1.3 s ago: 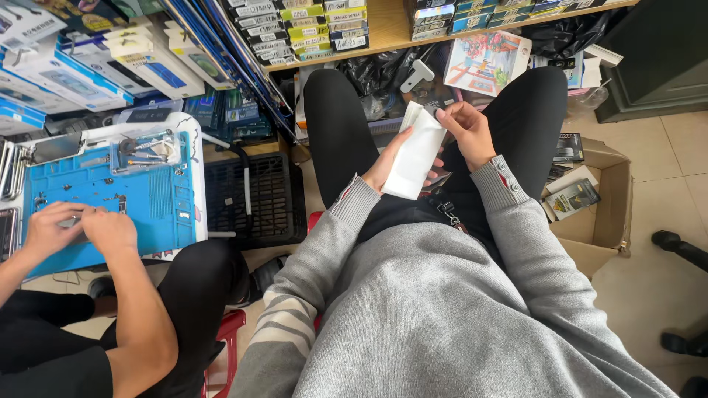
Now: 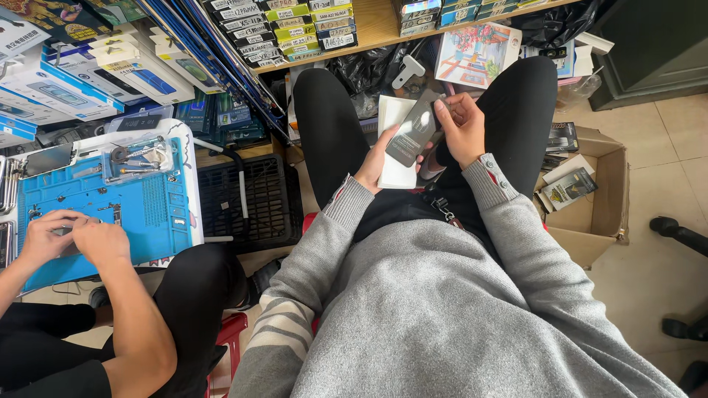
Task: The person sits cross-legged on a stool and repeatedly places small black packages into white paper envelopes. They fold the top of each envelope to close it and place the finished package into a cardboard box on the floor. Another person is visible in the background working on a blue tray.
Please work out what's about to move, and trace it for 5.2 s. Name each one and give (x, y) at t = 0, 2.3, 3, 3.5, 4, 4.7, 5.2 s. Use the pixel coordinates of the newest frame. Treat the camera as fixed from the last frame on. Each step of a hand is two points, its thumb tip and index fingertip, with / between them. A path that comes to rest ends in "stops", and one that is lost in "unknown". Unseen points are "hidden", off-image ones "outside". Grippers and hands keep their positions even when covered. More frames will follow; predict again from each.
stack of white paper envelopes: (395, 144) (377, 133) stops
black screen protector: (416, 128) (396, 114) (391, 113) (394, 118) stops
white paper envelope: (400, 149) (382, 137) stops
left hand: (405, 123)/(423, 136) (379, 116)/(403, 116) (376, 117)/(400, 117) (375, 120)/(400, 120) (375, 120)/(403, 119) (386, 115)/(408, 122) (381, 113)/(403, 118)

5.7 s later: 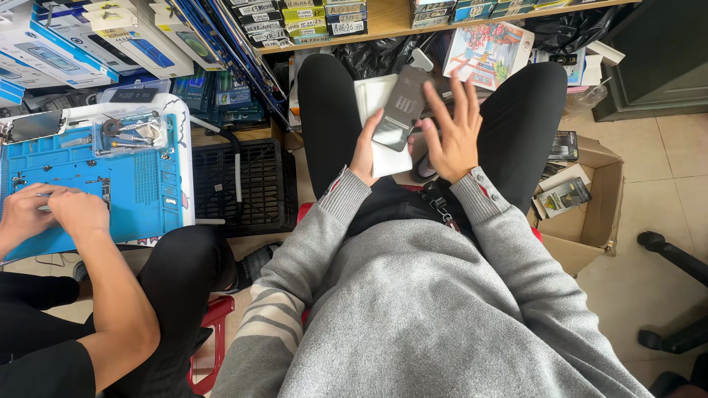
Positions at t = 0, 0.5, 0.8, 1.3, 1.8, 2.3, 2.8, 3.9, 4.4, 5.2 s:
stack of white paper envelopes: (379, 126) (386, 127) (388, 129) (367, 123) (381, 126) (367, 124) (397, 133) (395, 122) stops
black screen protector: (403, 107) (408, 112) (409, 114) (388, 101) (403, 108) (387, 103) (441, 106) (490, 82) (471, 86) (483, 82)
white paper envelope: (385, 130) (390, 131) (391, 133) (371, 127) (386, 130) (372, 127) (403, 136) (421, 152) stops
left hand: (381, 109)/(411, 113) (389, 111)/(415, 118) (392, 113)/(412, 121) (373, 102)/(391, 105) (389, 106)/(405, 113) (373, 103)/(394, 107) (406, 124)/(410, 132) (418, 141)/(415, 131) stops
right hand: (425, 121)/(426, 87) (433, 115)/(435, 82) (410, 129)/(413, 93) (386, 163)/(375, 134) (428, 119)/(422, 86) (405, 142)/(392, 131) (450, 101)/(456, 112) (498, 87)/(500, 95) (482, 90)/(491, 98) (491, 88)/(496, 93)

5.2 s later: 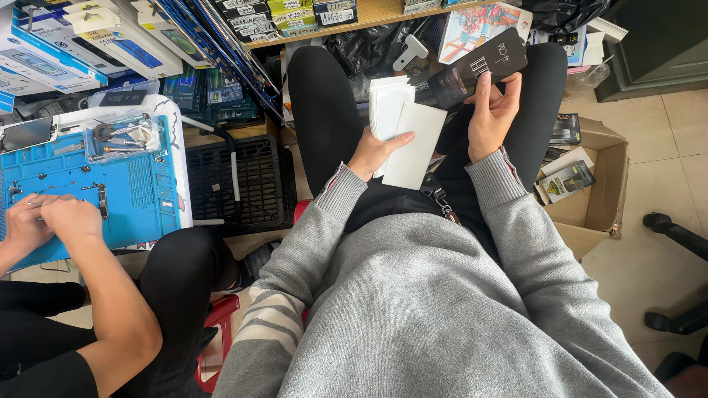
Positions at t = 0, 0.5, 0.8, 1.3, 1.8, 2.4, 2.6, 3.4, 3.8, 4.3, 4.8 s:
black screen protector: (478, 69) (456, 76) (445, 78) (428, 88) hidden hidden hidden hidden hidden hidden hidden
white paper envelope: (414, 146) (412, 142) (410, 142) (408, 140) (413, 125) (456, 85) (570, 77) (607, 164) (610, 158) (527, 182) hidden
white paper envelope: hidden hidden hidden hidden hidden (378, 118) (380, 121) (381, 125) (381, 124) (383, 123) (391, 126)
left hand: (413, 136)/(410, 124) (411, 133)/(407, 119) (409, 128)/(407, 117) (405, 124)/(401, 110) (418, 125)/(401, 110) (401, 117)/(396, 106) (401, 118)/(397, 105) (405, 118)/(396, 110) (402, 121)/(398, 108) (400, 119)/(401, 108) (397, 114)/(407, 114)
right hand: (486, 75)/(492, 79) (463, 82)/(472, 89) (445, 91)/(460, 79) (433, 100)/(435, 85) (429, 108)/(433, 91) (472, 90)/(479, 90) (587, 80)/(590, 82) (616, 169)/(618, 171) (622, 157)/(622, 154) (573, 179)/(578, 182) (559, 69)/(549, 72)

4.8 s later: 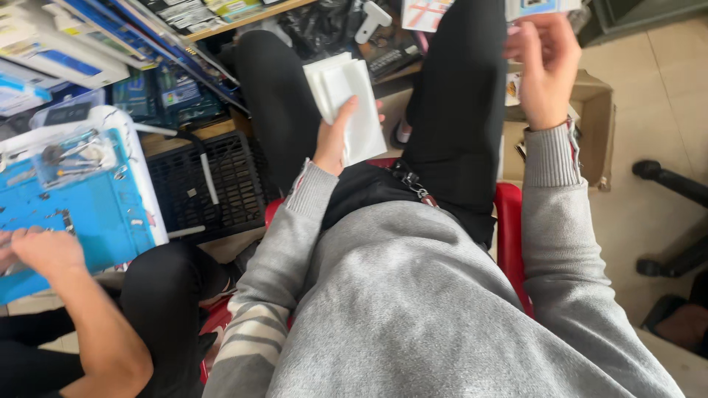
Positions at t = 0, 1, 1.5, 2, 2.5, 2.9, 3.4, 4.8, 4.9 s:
stack of white paper envelopes: (344, 109) (356, 112) (359, 114) (363, 115) (363, 116) (348, 112) (348, 114) (337, 109) (337, 109)
black screen protector: hidden hidden hidden (400, 64) (421, 48) (406, 67) (374, 91) (358, 83) (359, 83)
white paper envelope: (352, 112) (370, 115) (369, 119) (373, 120) (374, 120) (360, 112) (356, 119) (346, 113) (346, 112)
left hand: (355, 99)/(368, 96) (354, 95)/(388, 106) (359, 98)/(390, 106) (363, 101)/(392, 107) (361, 101)/(391, 110) (342, 91)/(377, 98) (347, 91)/(382, 104) (331, 86)/(368, 92) (332, 87)/(369, 91)
right hand: (525, 27)/(515, 31) (399, 64)/(402, 78) (392, 85)/(388, 82) (413, 55)/(412, 60) (454, 32)/(453, 35) (436, 39)/(438, 46) (393, 67)/(398, 46) (369, 99)/(359, 58) (374, 88)/(368, 48)

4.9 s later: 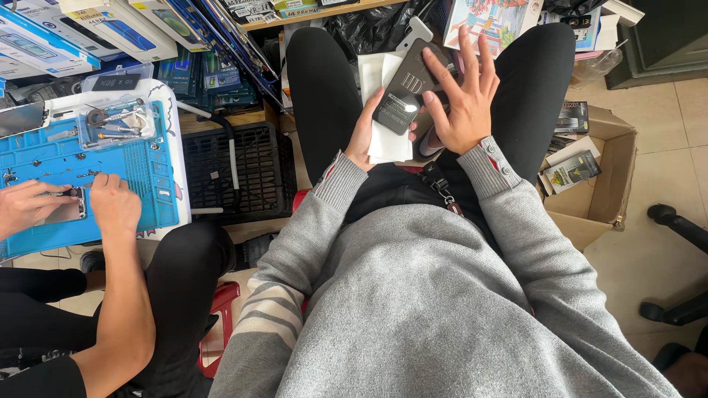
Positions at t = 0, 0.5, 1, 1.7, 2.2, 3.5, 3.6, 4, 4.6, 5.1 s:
stack of white paper envelopes: (383, 108) (368, 105) (372, 105) (389, 111) (397, 113) (396, 113) (395, 113) (395, 118) (379, 108) (383, 110)
black screen protector: (409, 86) (390, 77) (397, 79) (456, 63) (471, 47) hidden hidden hidden hidden hidden
white paper envelope: (391, 113) (380, 108) (383, 108) (399, 114) (410, 118) (407, 123) (406, 123) (406, 126) (412, 94) (426, 78)
left hand: (382, 87)/(416, 96) (366, 83)/(396, 79) (372, 84)/(405, 87) (393, 96)/(422, 111) (401, 100)/(428, 112) (397, 99)/(427, 108) (397, 99)/(427, 107) (402, 98)/(427, 111) (412, 96)/(399, 100) (419, 107)/(401, 101)
right hand: (425, 92)/(425, 54) (402, 119)/(394, 86) (427, 90)/(419, 71) (478, 59)/(485, 74) (496, 52)/(496, 66) (431, 94)/(432, 91) (426, 100)/(432, 94) (424, 100)/(430, 86) (410, 105)/(415, 98) (415, 97)/(419, 89)

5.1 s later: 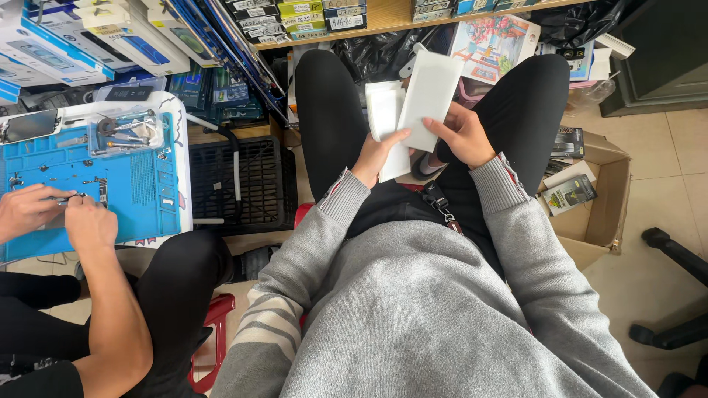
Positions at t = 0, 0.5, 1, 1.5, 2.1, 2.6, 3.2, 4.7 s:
stack of white paper envelopes: (387, 129) (380, 131) (376, 129) (378, 130) (376, 127) (388, 127) (398, 133) (405, 137)
white paper envelope: (429, 101) (472, 69) (626, 109) (623, 156) (508, 205) hidden hidden hidden
left hand: (422, 128)/(405, 121) (399, 124)/(403, 116) (391, 127)/(398, 117) (394, 125)/(398, 117) (375, 112)/(399, 114) (377, 108)/(409, 114) (394, 113)/(421, 131) (409, 120)/(425, 142)
right hand: (418, 118)/(422, 111) (469, 90)/(477, 82) (621, 129)/(630, 124) (620, 174)/(632, 164) (571, 158)/(568, 160) (436, 97)/(433, 88) (423, 114)/(424, 100) (440, 101)/(439, 107)

